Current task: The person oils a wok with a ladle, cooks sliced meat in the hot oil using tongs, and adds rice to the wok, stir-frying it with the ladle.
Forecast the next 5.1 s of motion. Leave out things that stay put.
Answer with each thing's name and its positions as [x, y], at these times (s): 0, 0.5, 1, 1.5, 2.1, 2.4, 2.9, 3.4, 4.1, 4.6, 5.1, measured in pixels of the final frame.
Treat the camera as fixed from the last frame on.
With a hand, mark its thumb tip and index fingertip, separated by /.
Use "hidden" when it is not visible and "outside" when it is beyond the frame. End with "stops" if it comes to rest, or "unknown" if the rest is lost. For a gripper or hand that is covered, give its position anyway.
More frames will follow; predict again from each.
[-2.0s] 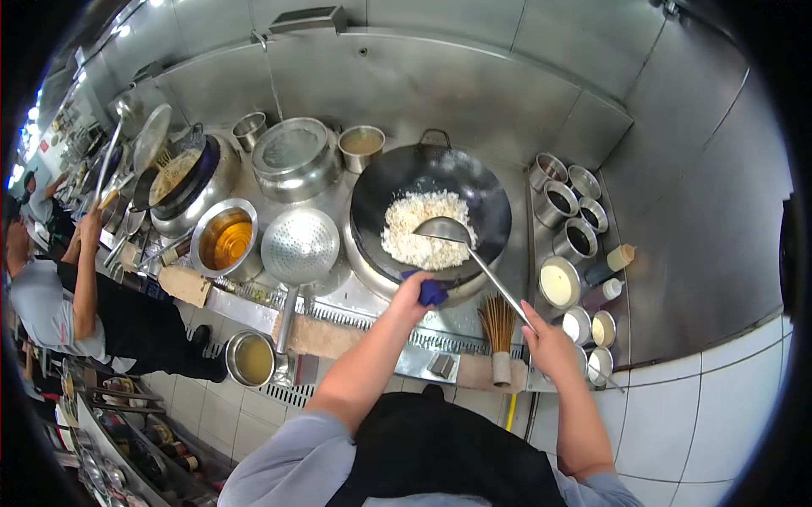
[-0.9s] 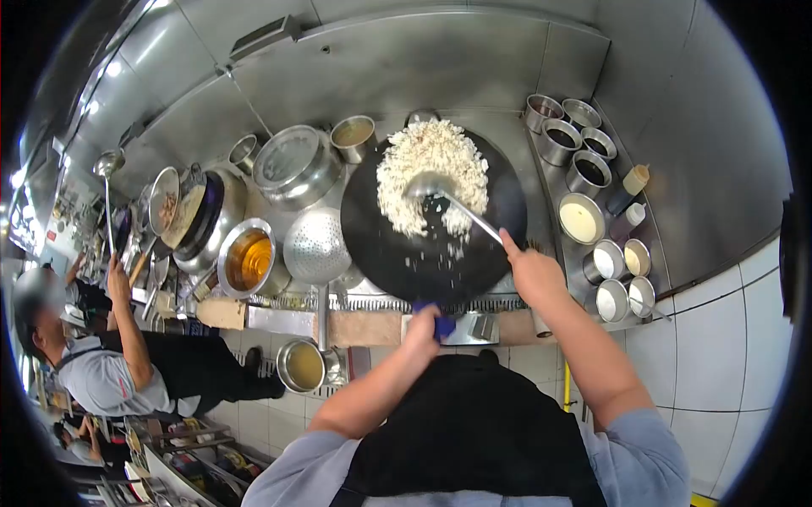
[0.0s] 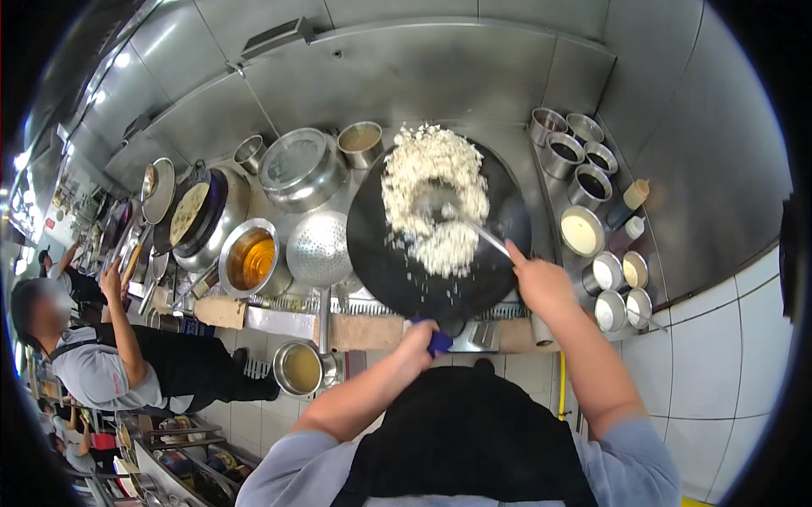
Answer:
black wok: [439, 228] [435, 224] [435, 207] [439, 208] [434, 191] stops
long steel ladle with wooden handle: [482, 233] [497, 254] [492, 241] [490, 223] [517, 214] [478, 197] [482, 236] [492, 192] [495, 213] [484, 220] [455, 208]
blue cloth: [436, 340] [443, 337] [434, 277] [435, 282] [438, 262] [426, 269] [431, 298] [429, 288] [427, 291] [427, 285] [438, 267]
white rice: [434, 194] [433, 206] [430, 224] [435, 215] [431, 201] [410, 202] [420, 200] [424, 197] [419, 198] [422, 199] [425, 209]
left hand: [438, 313]/[438, 310] [441, 311]/[440, 306] [432, 271]/[435, 273] [433, 272]/[435, 275] [435, 248]/[433, 252] [423, 247]/[429, 262] [434, 281]/[439, 286] [425, 266]/[432, 276] [421, 269]/[430, 278] [419, 262]/[430, 271] [434, 247]/[442, 254]
right hand: [524, 272]/[516, 246] [539, 282]/[528, 256] [535, 271]/[523, 249] [527, 254]/[519, 229] [523, 255]/[528, 232] [499, 251]/[497, 215] [501, 264]/[495, 243] [502, 229]/[505, 205] [512, 260]/[510, 230] [495, 247]/[494, 225] [506, 238]/[485, 212]

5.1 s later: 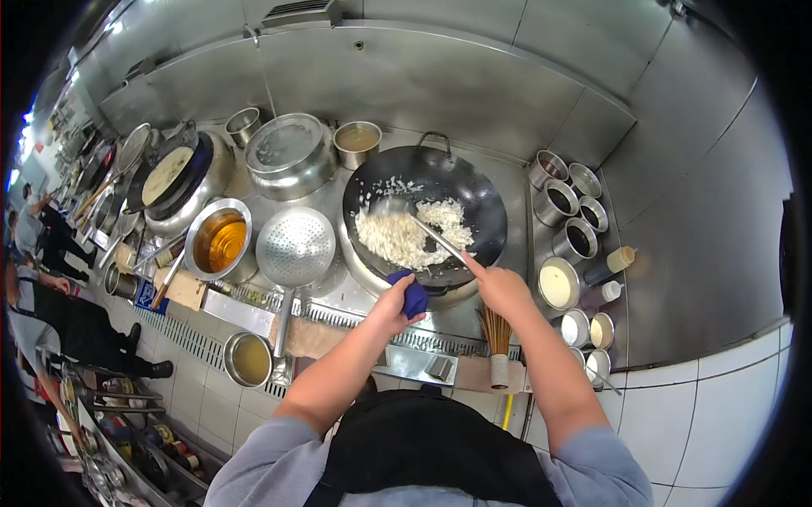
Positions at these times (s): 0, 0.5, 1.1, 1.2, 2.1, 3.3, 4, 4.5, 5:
black wok: [425, 215] [424, 231] [416, 238] [415, 238] [421, 233] [425, 213] stops
long steel ladle with wooden handle: [441, 241] [494, 311] [491, 306] [493, 313] [499, 264] [446, 235] [466, 251] [487, 242] [487, 222]
blue cloth: [411, 295] [419, 321] [395, 324] [379, 328] [383, 323] [418, 298] stops
white rice: [411, 234] [429, 233] [418, 247] [417, 249] [423, 236] [418, 214] stops
left hand: [411, 275]/[417, 283] [420, 301]/[420, 296] [396, 314]/[398, 312] [381, 311]/[383, 311] [389, 306]/[392, 306] [423, 277]/[423, 286] stops
right hand: [486, 282]/[471, 252] [543, 363]/[535, 333] [528, 357]/[526, 326] [533, 363]/[530, 333] [498, 348]/[511, 304] [457, 289]/[458, 260] [475, 307]/[478, 281] [491, 277]/[497, 254] [487, 261]/[494, 236]

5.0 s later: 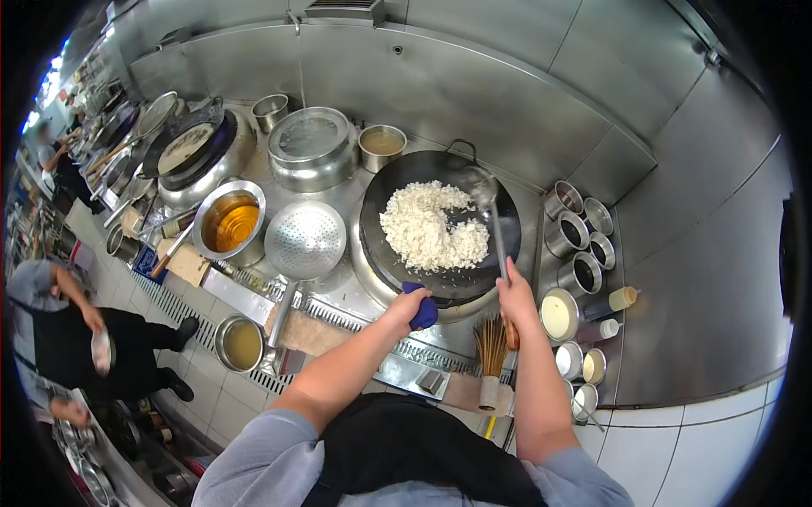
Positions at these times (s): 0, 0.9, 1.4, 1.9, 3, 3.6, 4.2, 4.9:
long steel ladle with wooden handle: [500, 245] [479, 257] [473, 281] [494, 269] [502, 275] [473, 273] [483, 241] [510, 312]
blue cloth: [422, 308] [423, 306] [400, 318] [395, 346] [375, 350] [395, 340] [409, 316] [434, 311]
white rice: [431, 227] [431, 237] [430, 239] [430, 241] [432, 239] [429, 237] [430, 233] [436, 244]
left hand: [428, 290]/[427, 294] [427, 289]/[427, 294] [405, 295]/[411, 304] [402, 326]/[407, 331] [381, 332]/[387, 335] [401, 325]/[405, 327] [403, 289]/[419, 304] [440, 293]/[440, 298]
right hand: [494, 282]/[504, 258] [489, 293]/[494, 266] [490, 350]/[493, 313] [498, 302]/[505, 280] [503, 325]/[509, 300] [475, 322]/[483, 297] [475, 278]/[488, 258] [522, 369]/[529, 340]

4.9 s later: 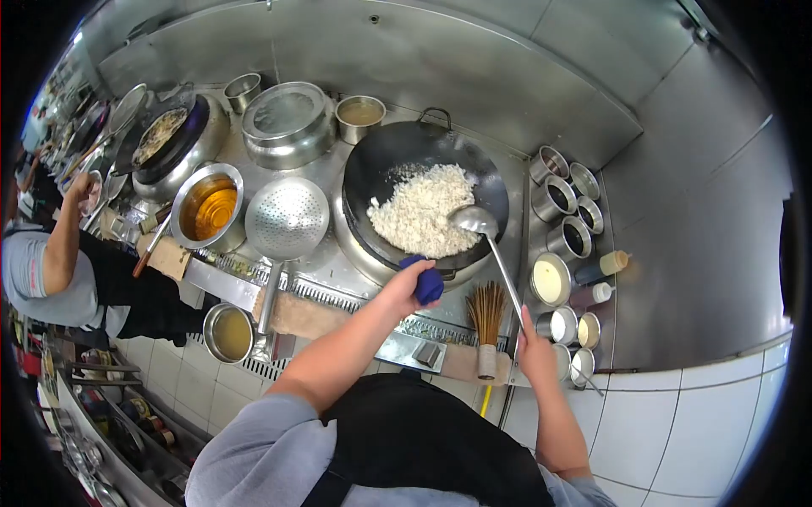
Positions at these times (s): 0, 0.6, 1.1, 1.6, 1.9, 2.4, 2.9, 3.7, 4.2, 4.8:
black wok: [426, 194] [418, 228] [427, 212] [427, 196] stops
long steel ladle with wooden handle: [505, 279] [486, 253] [478, 263] [514, 241] [462, 223] [455, 243] [456, 265] [444, 221] [466, 202] [431, 230]
blue cloth: [426, 281] [401, 340] [402, 309] [406, 271] [401, 276] [391, 312] [381, 316] [373, 317] [406, 279] [417, 276]
white rice: [424, 212] [439, 194] [432, 211] [422, 201] [412, 198] [407, 201] [409, 199] [414, 201] stops
left hand: [432, 262]/[432, 268] [408, 317]/[407, 304] [402, 297]/[403, 298] [407, 255]/[406, 257] [405, 253]/[411, 268] [405, 291]/[408, 302] [395, 299]/[399, 303] [384, 298]/[388, 304] [403, 254]/[412, 270] [413, 259]/[414, 260]
right hand: [521, 337]/[526, 306] [511, 318]/[514, 287] [514, 326]/[512, 298] [511, 289]/[522, 267] [475, 284]/[483, 253] [469, 295]/[467, 274] [473, 311]/[471, 292] [448, 263]/[450, 242] [468, 246]/[476, 227] [452, 280]/[460, 252]

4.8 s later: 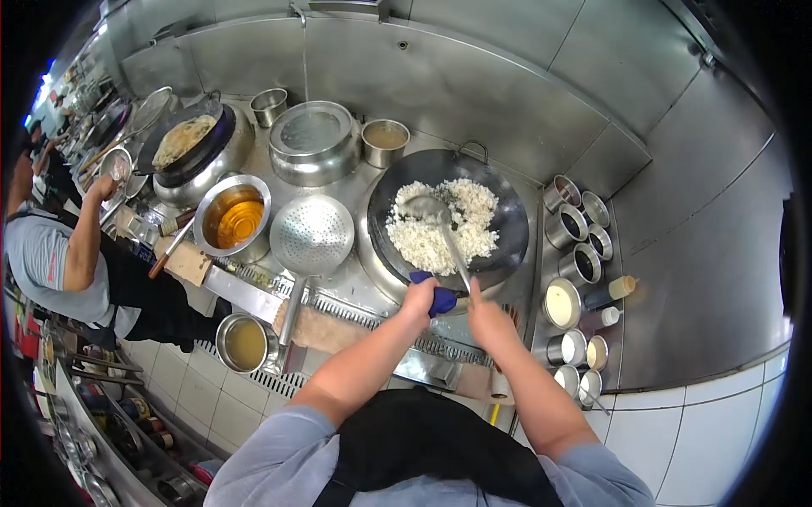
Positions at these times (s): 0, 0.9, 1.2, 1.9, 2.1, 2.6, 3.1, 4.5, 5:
black wok: [448, 221] [451, 222] [452, 221] [451, 221] [451, 221] [450, 221] [453, 221] [454, 238] [445, 245]
long steel ladle with wooden handle: [455, 253] [477, 275] [471, 255] [467, 235] [474, 228] [477, 251] [463, 265] [496, 279] [497, 271]
blue cloth: [439, 297] [437, 296] [437, 296] [436, 297] [435, 297] [433, 296] [427, 294] [419, 326] [407, 349]
white rice: [443, 227] [446, 229] [447, 229] [446, 230] [445, 230] [444, 232] [448, 234] [461, 227] [459, 218]
left hand: [437, 280]/[436, 282] [439, 281]/[437, 282] [438, 281]/[437, 285] [436, 280]/[437, 284] [436, 281]/[437, 285] [435, 280]/[434, 283] [431, 278]/[429, 284] [421, 311]/[423, 314] [412, 333]/[413, 332]
right hand: [474, 301]/[482, 274] [493, 319]/[495, 299] [480, 292]/[479, 274] [473, 257]/[471, 245] [476, 254]/[473, 242] [495, 290]/[500, 266] [494, 314]/[493, 285] [522, 341]/[525, 313] [526, 342]/[524, 310]

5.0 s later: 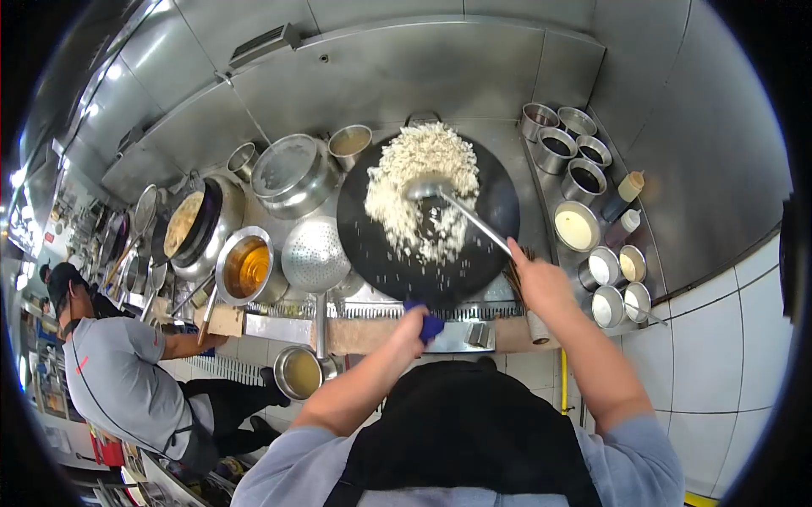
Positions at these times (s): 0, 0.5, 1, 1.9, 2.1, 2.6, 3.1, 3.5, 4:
black wok: [428, 215] [425, 227] [427, 215] [423, 194] stops
long steel ladle with wooden handle: [476, 219] [474, 242] [494, 251] [454, 213] [444, 217] [475, 230] [472, 216] [465, 199] [466, 214]
blue cloth: [429, 324] [427, 339] [428, 311] [431, 284] [425, 305] [394, 300] [388, 300] [401, 300] [430, 282]
white rice: [422, 186] [416, 203] [418, 198] [405, 202] [402, 203] [408, 201] [405, 202] [411, 200] [413, 201]
left hand: [428, 308]/[430, 307] [426, 313]/[427, 312] [424, 291]/[427, 289] [424, 259]/[440, 270] [431, 292]/[435, 289] [402, 299]/[404, 283] [382, 289]/[399, 271] [397, 280]/[409, 283] [407, 257]/[433, 264]
right hand: [532, 278]/[519, 248] [536, 284]/[519, 254] [560, 295]/[548, 267] [480, 253]/[477, 231] [478, 257]/[471, 238] [500, 267]/[495, 253] [492, 262]/[489, 246] [487, 243]/[485, 228] [487, 246]/[486, 230]

